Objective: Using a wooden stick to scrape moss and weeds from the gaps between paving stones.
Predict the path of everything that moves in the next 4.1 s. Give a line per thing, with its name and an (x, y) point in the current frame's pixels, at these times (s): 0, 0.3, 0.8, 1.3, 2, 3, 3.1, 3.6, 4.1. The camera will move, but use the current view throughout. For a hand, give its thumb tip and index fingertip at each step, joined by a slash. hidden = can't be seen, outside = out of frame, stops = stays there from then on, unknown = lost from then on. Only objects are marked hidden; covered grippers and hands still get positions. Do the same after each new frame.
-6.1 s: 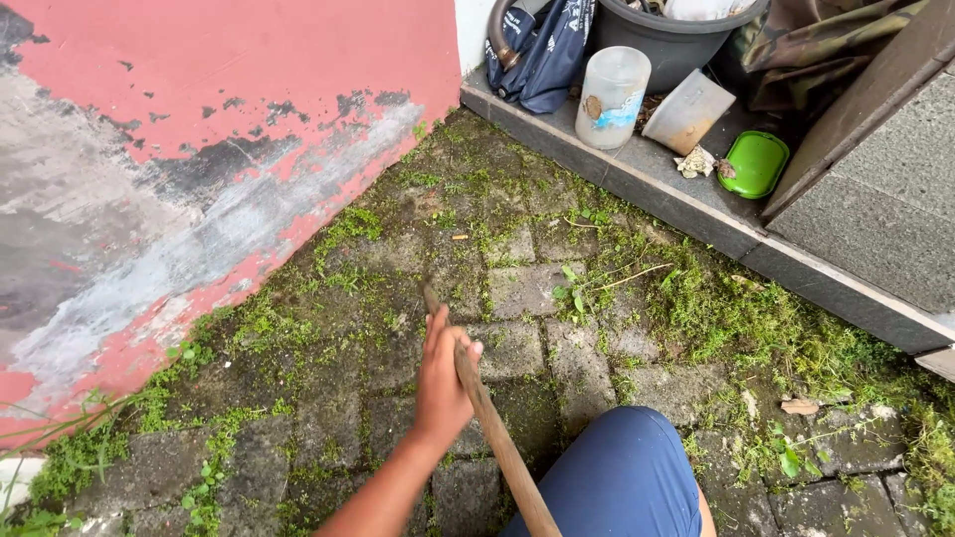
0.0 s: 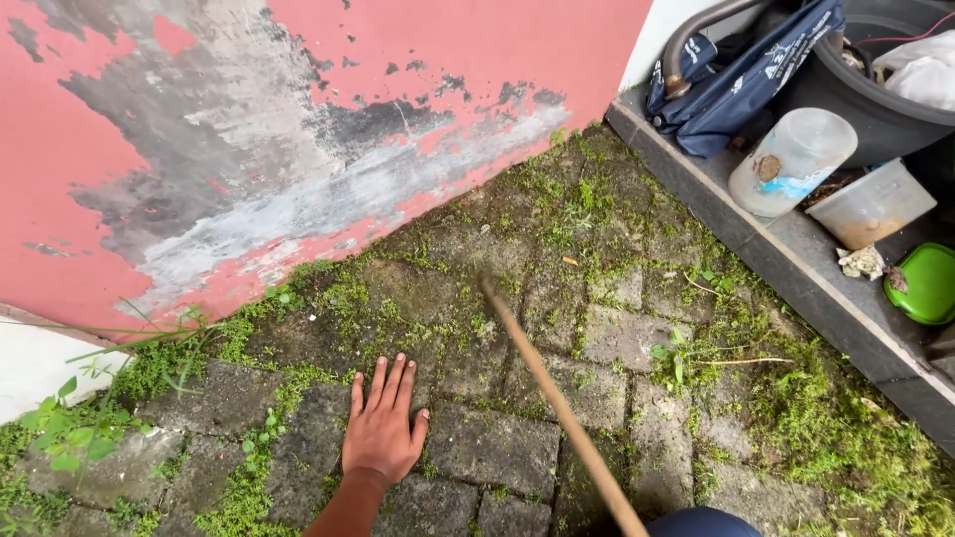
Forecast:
wooden stick: hidden hidden hidden (606, 403) (589, 369) (618, 299) (646, 304) (539, 313) (586, 338)

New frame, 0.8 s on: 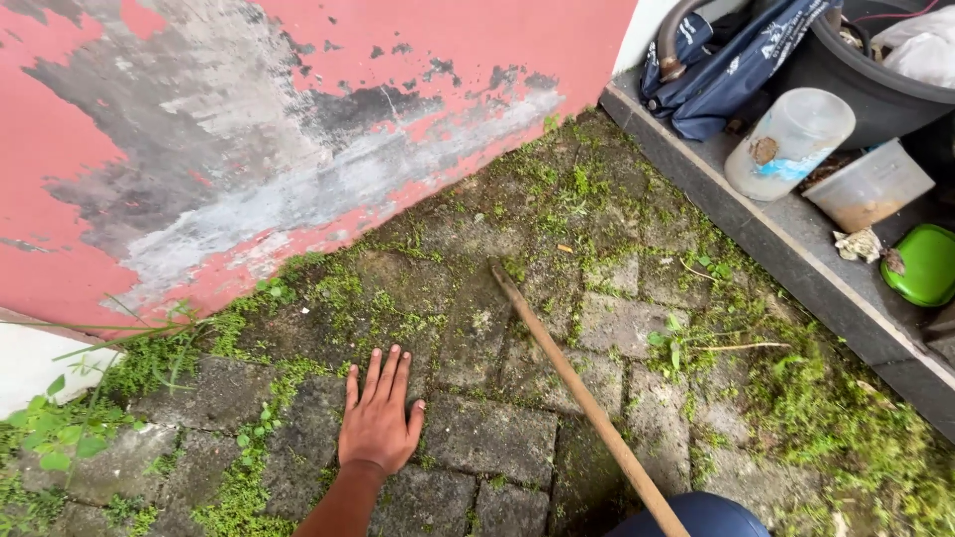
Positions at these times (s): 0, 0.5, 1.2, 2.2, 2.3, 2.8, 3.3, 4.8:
wooden stick: hidden (604, 392) (586, 360) (614, 288) (643, 293) (535, 304) (582, 329) (542, 309)

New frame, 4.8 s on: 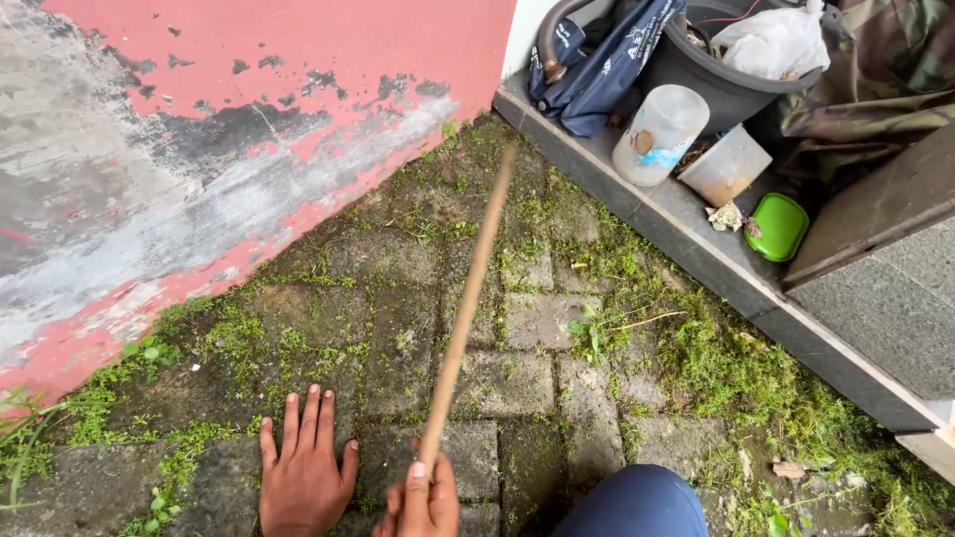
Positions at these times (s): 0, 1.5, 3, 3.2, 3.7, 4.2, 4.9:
wooden stick: (466, 316) (515, 335) (542, 339) (607, 352) (599, 376) (585, 368) (596, 346)
right hand: (422, 462)/(404, 447) (456, 438)/(466, 438) (550, 359)/(524, 351) (619, 371)/(594, 357) (625, 439)/(588, 425) (592, 407)/(573, 408) (601, 369)/(577, 361)

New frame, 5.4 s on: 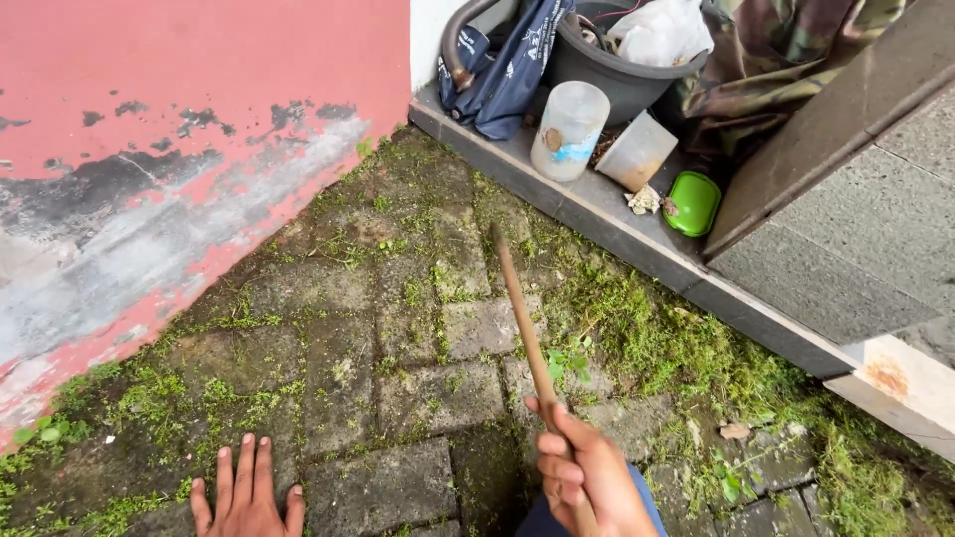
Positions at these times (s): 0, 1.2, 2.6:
wooden stick: (542, 376) (573, 391) (543, 394)
right hand: (558, 408)/(529, 398) (592, 440)/(564, 427) (572, 456)/(539, 443)

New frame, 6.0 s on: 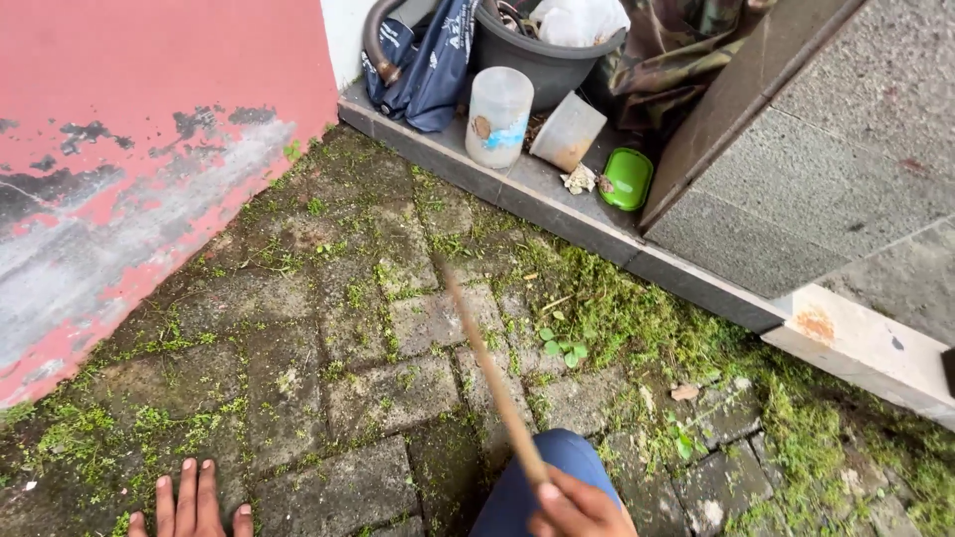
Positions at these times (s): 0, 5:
left hand: (246, 506)/(205, 463) (388, 427)/(370, 387)

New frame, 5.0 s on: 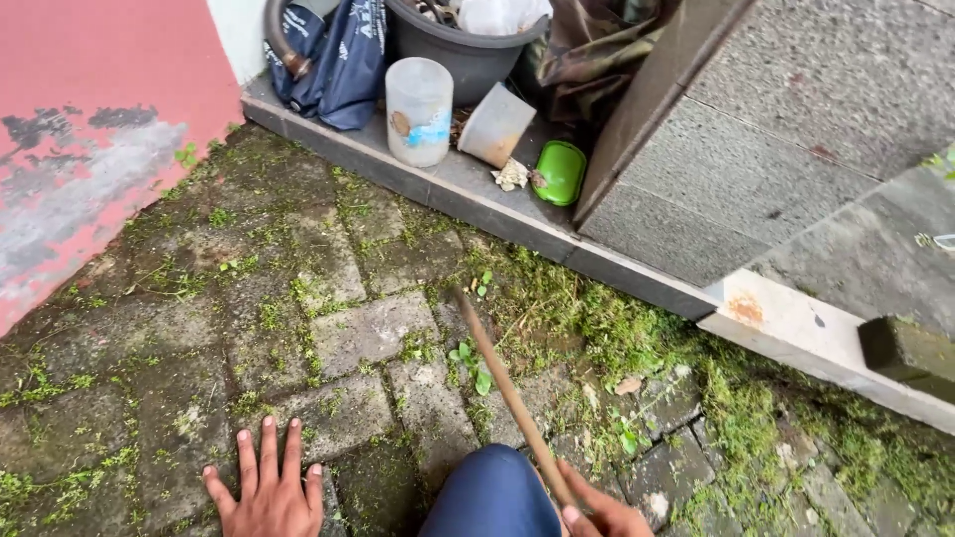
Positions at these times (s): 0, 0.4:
wooden stick: (522, 418) (533, 383)
right hand: (558, 505)/(559, 464) (568, 492)/(572, 443)

